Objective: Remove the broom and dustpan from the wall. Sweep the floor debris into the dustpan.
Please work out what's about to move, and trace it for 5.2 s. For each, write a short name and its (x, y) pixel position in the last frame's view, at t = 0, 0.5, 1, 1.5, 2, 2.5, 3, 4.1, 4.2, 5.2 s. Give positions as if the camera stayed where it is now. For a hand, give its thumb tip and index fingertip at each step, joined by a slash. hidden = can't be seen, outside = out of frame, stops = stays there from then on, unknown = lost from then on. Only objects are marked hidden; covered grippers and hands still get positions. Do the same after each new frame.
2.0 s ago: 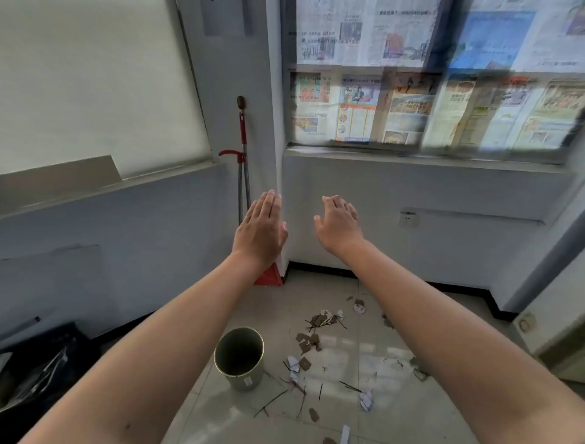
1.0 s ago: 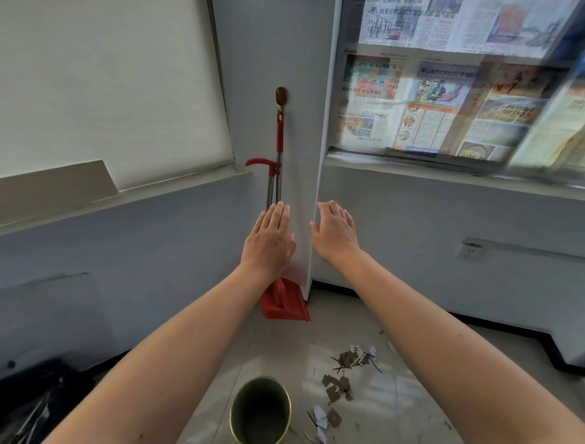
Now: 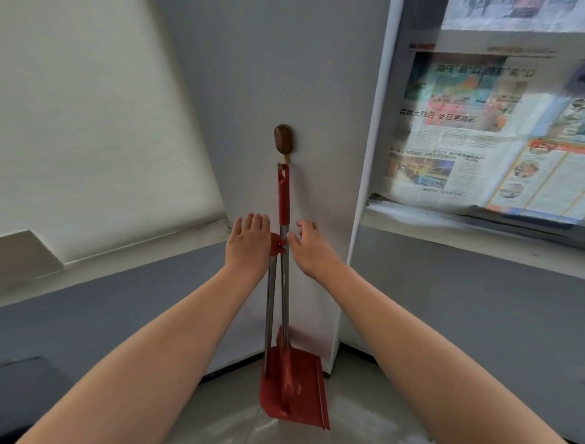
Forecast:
red broom with metal handle: (285, 288) (286, 280) (297, 318) outside outside outside outside outside outside outside
red long-handled dustpan: (292, 386) (301, 355) (320, 400) outside outside outside outside outside outside outside
left hand: (262, 247)/(264, 210) (264, 242)/(260, 237) (281, 296)/(270, 298) outside outside outside outside outside outside outside
right hand: (290, 230)/(296, 222) (275, 217)/(277, 218) (265, 238)/(269, 237) (257, 413)/(265, 417) outside outside outside outside outside outside

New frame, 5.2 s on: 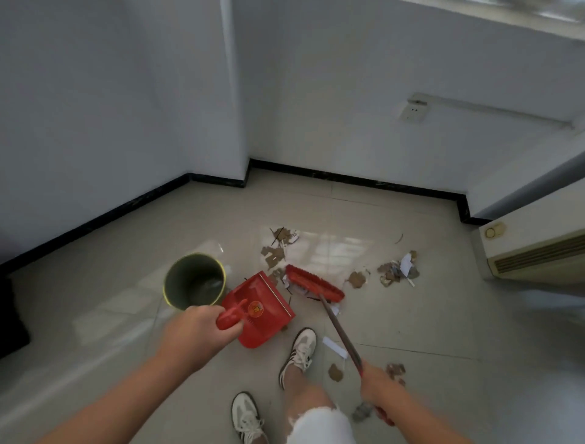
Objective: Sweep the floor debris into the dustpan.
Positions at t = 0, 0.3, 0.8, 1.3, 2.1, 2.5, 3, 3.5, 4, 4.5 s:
red broom with metal handle: (336, 325) (347, 308) (317, 231) (330, 278) (332, 336) (311, 333) (379, 368) (262, 368) (394, 354) (440, 364)
red long-handled dustpan: (257, 310) (242, 338) (260, 309) (257, 335) outside outside outside outside outside (305, 406)
paper, cardboard and twig debris: (297, 282) (294, 283) (294, 283) (296, 288) (320, 367) (320, 367) (339, 391) (335, 402) (359, 377) (399, 395)
left hand: (244, 321)/(214, 334) (231, 349)/(201, 365) (223, 346)/(199, 365) (227, 395)/(202, 422) outside outside outside outside outside (288, 442)/outside
right hand: (366, 380)/(361, 362) (373, 340)/(373, 345) (340, 248)/(332, 248) (377, 302)/(364, 295) (395, 359)/(374, 345) (367, 350)/(347, 338) (462, 377)/(435, 363) (325, 377)/(304, 361) (475, 351)/(437, 344) (556, 398)/(520, 371)

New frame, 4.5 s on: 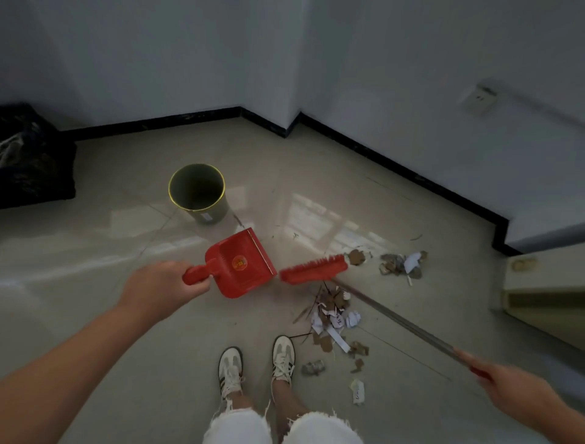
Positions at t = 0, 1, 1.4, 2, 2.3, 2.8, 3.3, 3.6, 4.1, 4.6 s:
red broom with metal handle: (384, 310) (460, 292) (396, 292) (383, 337) (417, 403) (359, 394) (348, 351) (382, 379) (333, 262) (355, 339)
red long-handled dustpan: (239, 264) (343, 266) (318, 256) (273, 242) (273, 248) (289, 252) (284, 250) (265, 250) (249, 253) (244, 251)
paper, cardboard and twig debris: (332, 316) (365, 308) (365, 305) (326, 302) (326, 302) (326, 302) (324, 301) (318, 304) (318, 304) (320, 313)
left hand: (213, 280)/(189, 288) (299, 264)/(277, 261) (274, 258)/(255, 256) (257, 239)/(234, 233) (270, 241)/(253, 234) (262, 252)/(248, 236) (247, 244)/(231, 232) (225, 234)/(213, 228) (183, 241)/(168, 236) (182, 244)/(162, 244)
right hand: (480, 372)/(456, 337) (458, 317)/(456, 318) (390, 342)/(387, 330) outside/(408, 406) outside (336, 418)/(338, 411) (338, 391)/(344, 387) outside/(368, 442) (341, 300)/(341, 290) (397, 406)/(388, 391)

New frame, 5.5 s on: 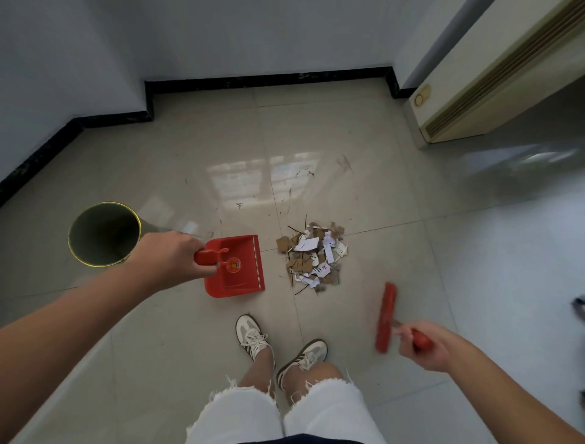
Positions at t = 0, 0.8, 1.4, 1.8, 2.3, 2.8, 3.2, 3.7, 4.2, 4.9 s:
red broom with metal handle: (396, 325) (373, 299) (343, 251) (274, 266) (306, 269) (317, 292) (262, 287) (299, 285) (345, 342) (205, 357)
red long-handled dustpan: (234, 266) (228, 261) (234, 258) (228, 262) (215, 267) (203, 274) (216, 269) (210, 278) (180, 322) (130, 335)
paper, cardboard and twig debris: (312, 256) (312, 256) (312, 256) (268, 262) (251, 270) (264, 275) (237, 274) (236, 282) (201, 313) (165, 330)
left hand: (217, 262)/(184, 266) (214, 247)/(184, 251) (222, 258)/(192, 264) (208, 268)/(181, 276) (176, 287)/(147, 295) (172, 285)/(141, 289) (198, 280)/(170, 284) (169, 302)/(136, 308) (112, 365)/(69, 377) (94, 352)/(67, 345)
right hand: (396, 344)/(404, 338) (408, 332)/(410, 326) (357, 290)/(353, 289) (297, 313)/(289, 309) (350, 325)/(336, 314) (325, 326)/(325, 323) (275, 334)/(269, 329) (348, 348)/(341, 342) (376, 387)/(370, 392) (197, 423)/(192, 423)

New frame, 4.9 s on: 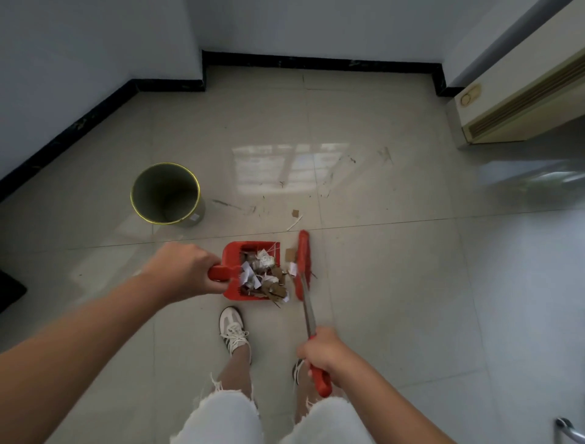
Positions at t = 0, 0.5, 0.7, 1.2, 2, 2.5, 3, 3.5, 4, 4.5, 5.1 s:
red broom with metal handle: (307, 302) (294, 288) (320, 252) (308, 240) (388, 198) (448, 123) (384, 148) (410, 142) (367, 225) (261, 251) (280, 232)
red long-handled dustpan: (250, 271) (204, 260) (208, 250) (232, 230) (236, 216) (328, 126) (349, 106) (323, 131) (221, 192) (194, 215) (154, 234)
paper, cardboard and twig debris: (264, 276) (224, 262) (226, 251) (243, 234) (248, 219) (323, 140) (342, 122) (321, 143) (233, 197) (210, 218) (174, 234)
left hand: (224, 280)/(193, 273) (186, 279)/(150, 280) (188, 269)/(157, 274) (220, 241)/(191, 247) (212, 216)/(189, 226) (307, 134)/(288, 140) (348, 116)/(321, 130) (314, 140)/(286, 151) (193, 198)/(156, 205) (173, 224)/(148, 229) (96, 260)/(68, 272)
right hand: (304, 358)/(299, 357) (345, 379)/(319, 345) (355, 331)/(341, 309) (331, 297)/(325, 276) (449, 254)/(426, 229) (468, 151)/(465, 148) (398, 187)/(389, 180) (462, 179)/(440, 161) (383, 273)/(378, 263) (283, 297)/(271, 280) (332, 306)/(317, 258)

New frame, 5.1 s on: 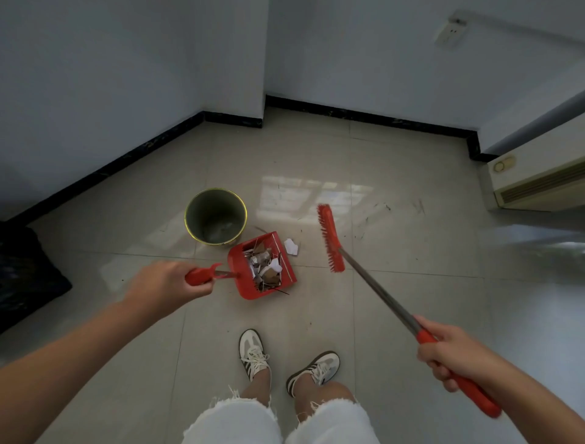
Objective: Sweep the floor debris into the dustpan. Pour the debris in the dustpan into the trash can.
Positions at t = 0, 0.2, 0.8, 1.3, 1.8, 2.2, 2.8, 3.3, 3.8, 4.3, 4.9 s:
red broom with metal handle: (370, 282) (353, 271) (286, 314) (336, 291) (266, 325) (275, 336) (415, 286) (459, 284) (431, 282) (422, 293) (418, 282)
red long-handled dustpan: (260, 266) (231, 279) (209, 292) (206, 306) (171, 326) (161, 338) (258, 350) (374, 324) (312, 294) (289, 266) (282, 271)
paper, cardboard and twig debris: (264, 266) (236, 281) (215, 292) (213, 304) (178, 324) (168, 335) (264, 347) (377, 319) (308, 288) (281, 265) (261, 295)
left hand: (213, 284)/(188, 291) (181, 296)/(157, 306) (175, 294)/(157, 299) (138, 338)/(131, 324) (120, 359)/(111, 350) (116, 371)/(110, 363) (191, 434)/(174, 421) (222, 443)/outside outside outside outside
right hand: (424, 360)/(406, 312) (392, 323)/(375, 307) (354, 367)/(328, 331) (387, 340)/(368, 318) (300, 372)/(288, 357) (361, 374)/(326, 345) (469, 315)/(464, 309) (502, 304)/(509, 300) (484, 301)/(488, 295) (477, 304)/(475, 297) (471, 294)/(471, 287)

